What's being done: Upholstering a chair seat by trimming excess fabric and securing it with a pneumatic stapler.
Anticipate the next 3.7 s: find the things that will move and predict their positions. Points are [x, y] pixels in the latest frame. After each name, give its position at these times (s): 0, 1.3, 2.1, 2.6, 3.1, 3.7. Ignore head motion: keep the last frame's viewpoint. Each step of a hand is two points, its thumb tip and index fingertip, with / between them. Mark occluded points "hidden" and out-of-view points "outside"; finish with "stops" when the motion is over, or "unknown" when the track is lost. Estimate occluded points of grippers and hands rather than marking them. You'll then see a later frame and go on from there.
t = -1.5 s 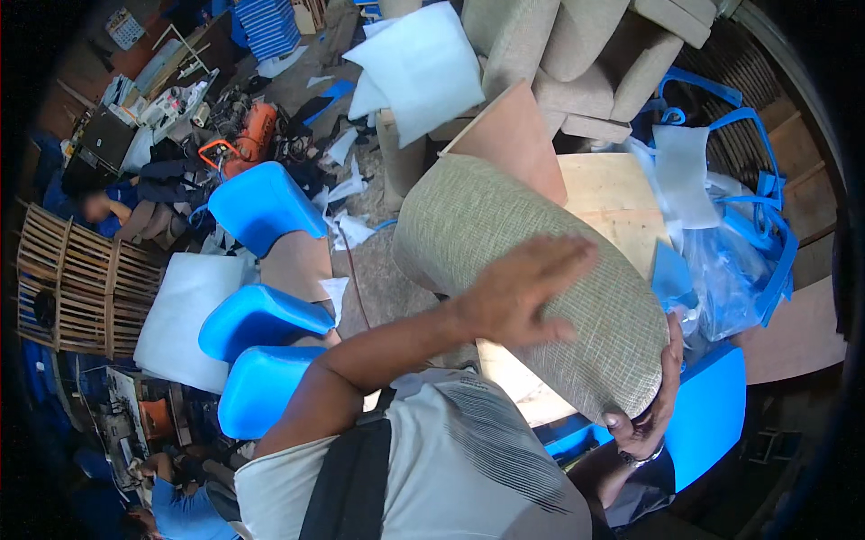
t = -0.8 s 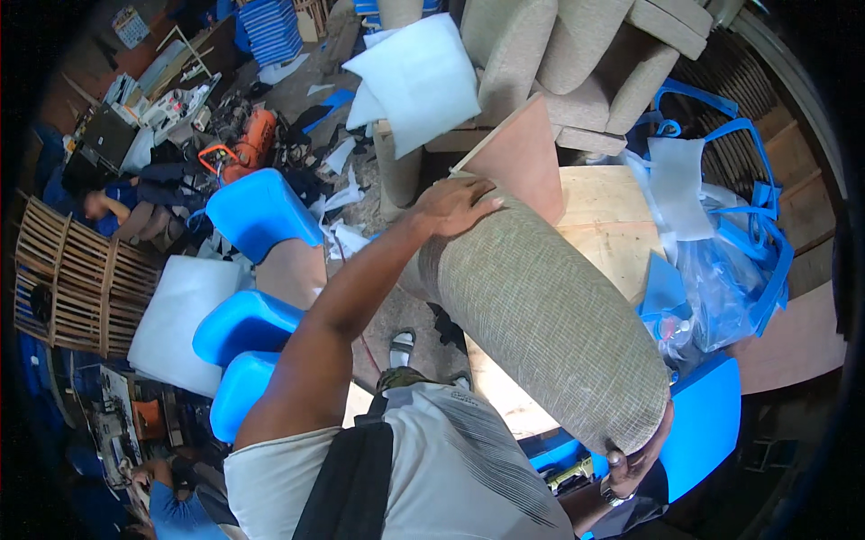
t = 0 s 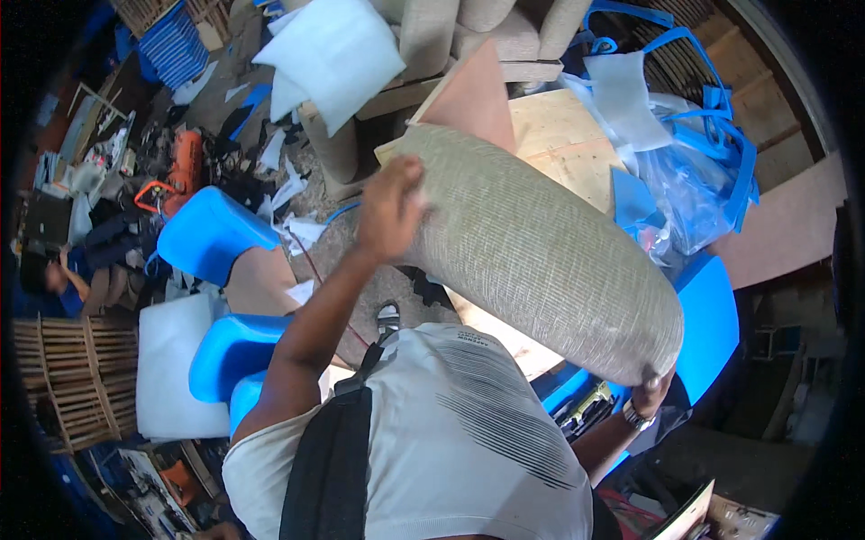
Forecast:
beige fabric-covered chair seat with plywood panel: [527, 250] [468, 242] [522, 244] [491, 230] [467, 246] [489, 244]
left hand: [424, 198]/[417, 166] [402, 165]/[402, 139] [551, 248]/[560, 202] [512, 220]/[515, 175] [489, 225]/[492, 183] [492, 297]/[516, 278]
right hand: [647, 383]/[667, 334] [568, 309]/[563, 309] [542, 415]/[548, 390] [615, 312]/[624, 285] [563, 318]/[599, 294] [604, 323]/[627, 303]

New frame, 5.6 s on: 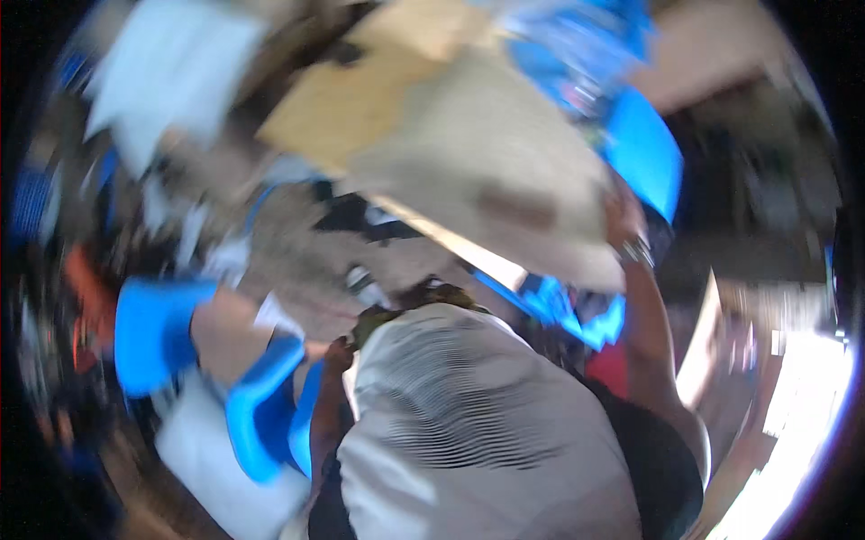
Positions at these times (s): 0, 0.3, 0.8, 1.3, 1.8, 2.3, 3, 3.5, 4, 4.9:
beige fabric-covered chair seat with plywood panel: [493, 169] [555, 189] [567, 211] [558, 207] [585, 228] [569, 221] [595, 224] [623, 309] [588, 257] [583, 207]
left hand: [355, 346]/[351, 339] [380, 285]/[373, 271] [517, 248]/[512, 205] [511, 237]/[504, 192] [515, 241]/[511, 197] [563, 225]/[556, 176] [563, 142]/[525, 121] [613, 226]/[578, 200] [564, 132]/[530, 103] [371, 58]/[336, 64]
right hand: [593, 157]/[600, 134] [622, 213]/[631, 190] [589, 371]/[589, 348] [591, 364]/[588, 342] [616, 291]/[621, 289] [572, 336]/[588, 323] [596, 300]/[642, 260] [552, 288]/[595, 237] [582, 390]/[597, 388] [673, 314]/[709, 272]

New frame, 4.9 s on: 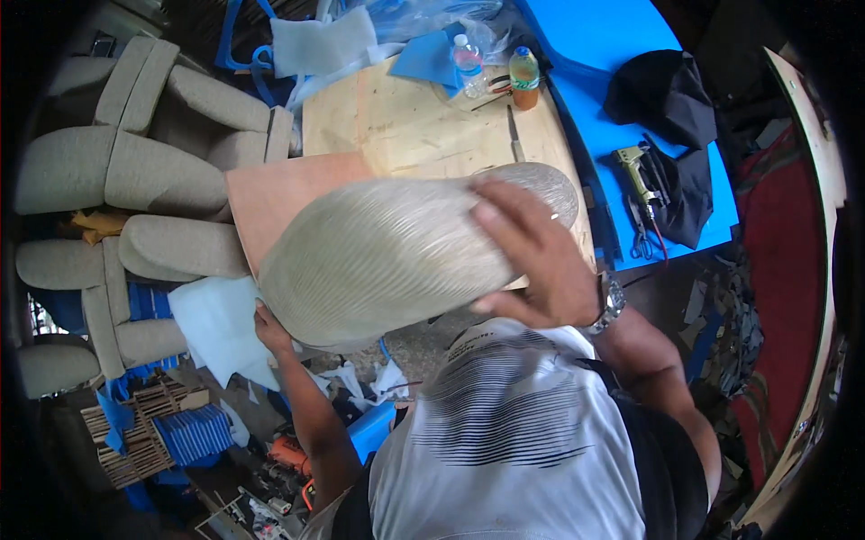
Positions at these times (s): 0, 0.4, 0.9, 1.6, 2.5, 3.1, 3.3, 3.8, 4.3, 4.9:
beige fabric-covered chair seat with plywood panel: [399, 250] [378, 254] [381, 246] [433, 258] [416, 270] [402, 261] [407, 264] [405, 260] [407, 262] [376, 249]
left hand: [258, 301]/[263, 302] [256, 336]/[253, 308] [260, 334]/[256, 310] [289, 346]/[291, 319] [312, 366]/[301, 349] [375, 382]/[352, 364] [280, 367]/[245, 349] [261, 368]/[245, 326] [247, 328]/[243, 308] [254, 314]/[244, 299]
right hand: [481, 307]/[475, 209] [467, 170]/[451, 164] [511, 170]/[481, 171] [590, 220]/[573, 201] [429, 335]/[421, 315] [481, 291]/[457, 276] [489, 290]/[471, 269] [313, 369]/[329, 298] [444, 204]/[450, 180] [438, 244]/[441, 217]

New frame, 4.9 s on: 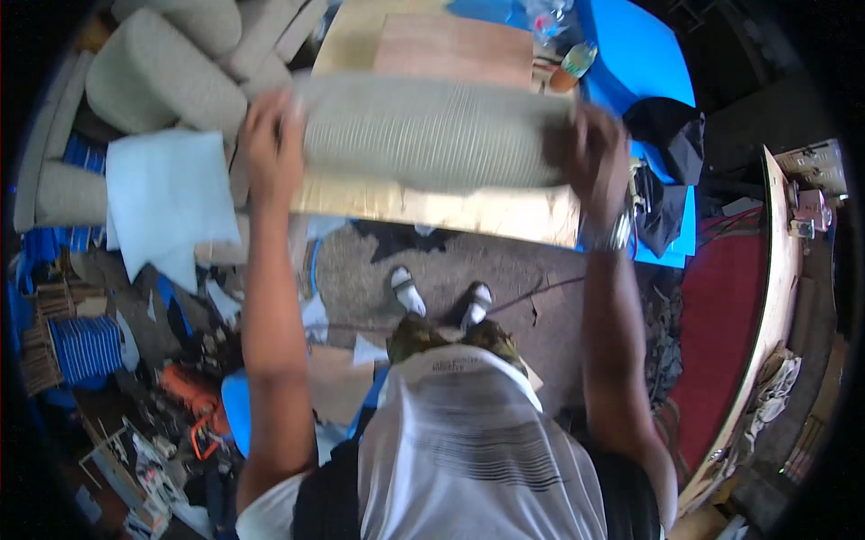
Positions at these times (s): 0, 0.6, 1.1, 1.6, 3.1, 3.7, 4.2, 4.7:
beige fabric-covered chair seat with plywood panel: [432, 128] [455, 208] [441, 142] [463, 123] [452, 124] stops
dark metal scissors: [634, 231] [634, 231] [634, 231] [634, 231] hidden hidden [536, 124] [527, 184]
left hand: [293, 114]/[287, 93] [346, 309]/[360, 309] [337, 203]/[342, 215] [379, 198]/[359, 168] [486, 121]/[481, 97] [455, 59]/[452, 43] stops
right hand: [568, 127]/[578, 109] [570, 307]/[566, 298] [549, 199]/[543, 207] [512, 257]/[519, 248] [603, 300]/[608, 292] [548, 317]/[545, 317] [546, 192]/[544, 199] [529, 252]/[532, 253]

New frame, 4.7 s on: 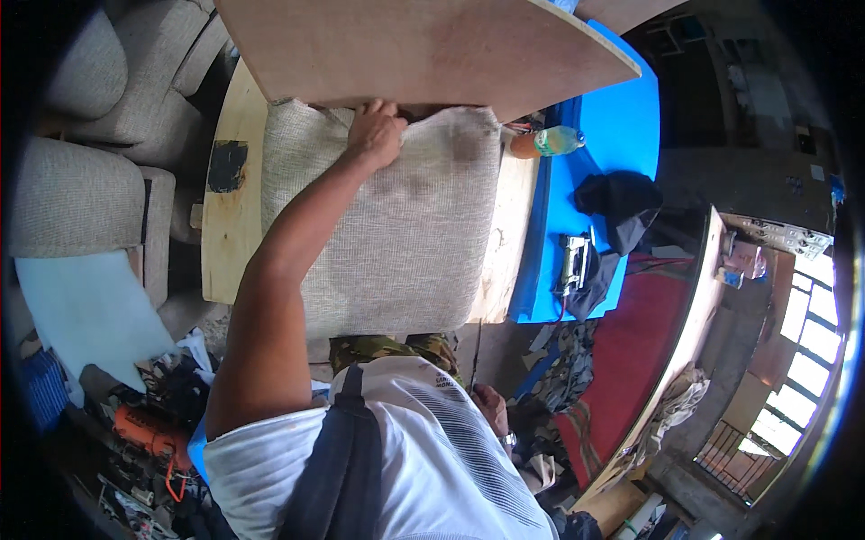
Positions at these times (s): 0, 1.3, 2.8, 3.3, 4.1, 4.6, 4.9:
dark metal scissors: [476, 367] [454, 337] [395, 183] [397, 189] [356, 177] [351, 188] [350, 179]
left hand: [395, 142]/[392, 131] [377, 114]/[374, 113] [368, 174]/[375, 165] [336, 147]/[344, 145] [331, 159]/[339, 153] [301, 124]/[316, 109] [293, 116]/[300, 114]
right hand: [470, 395]/[471, 388] [452, 369]/[452, 362] [392, 199]/[390, 213] [397, 206]/[391, 217] [350, 188]/[346, 210] [343, 201]/[347, 219] [347, 189]/[335, 216]

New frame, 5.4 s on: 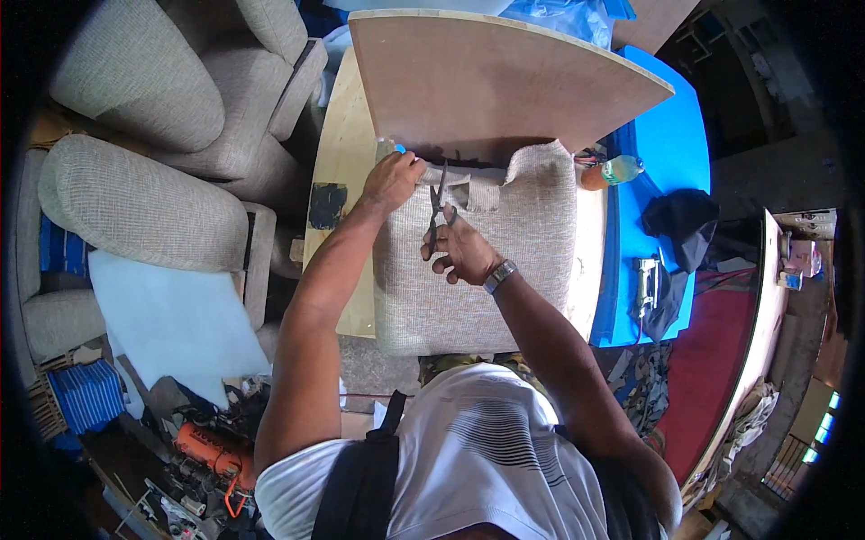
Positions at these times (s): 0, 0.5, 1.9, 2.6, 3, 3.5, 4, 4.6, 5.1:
dark metal scissors: [437, 209] [429, 208] [425, 214] [394, 196] [424, 231] [539, 239] [527, 211] [528, 223] [574, 263]
left hand: [414, 173]/[416, 170] [410, 193]/[413, 190] [382, 161]/[395, 146] [382, 180]/[386, 168] [417, 182]/[413, 159] [509, 188]/[514, 184] [508, 210]/[512, 206] [500, 225]/[503, 222] [546, 167]/[539, 158]
right hand: [449, 205]/[426, 244] [430, 217]/[423, 236] [428, 216]/[422, 238] [392, 191]/[389, 217] [428, 249]/[433, 269] [541, 256]/[533, 278] [527, 223]/[538, 245] [524, 235]/[523, 246] [575, 279]/[578, 296]

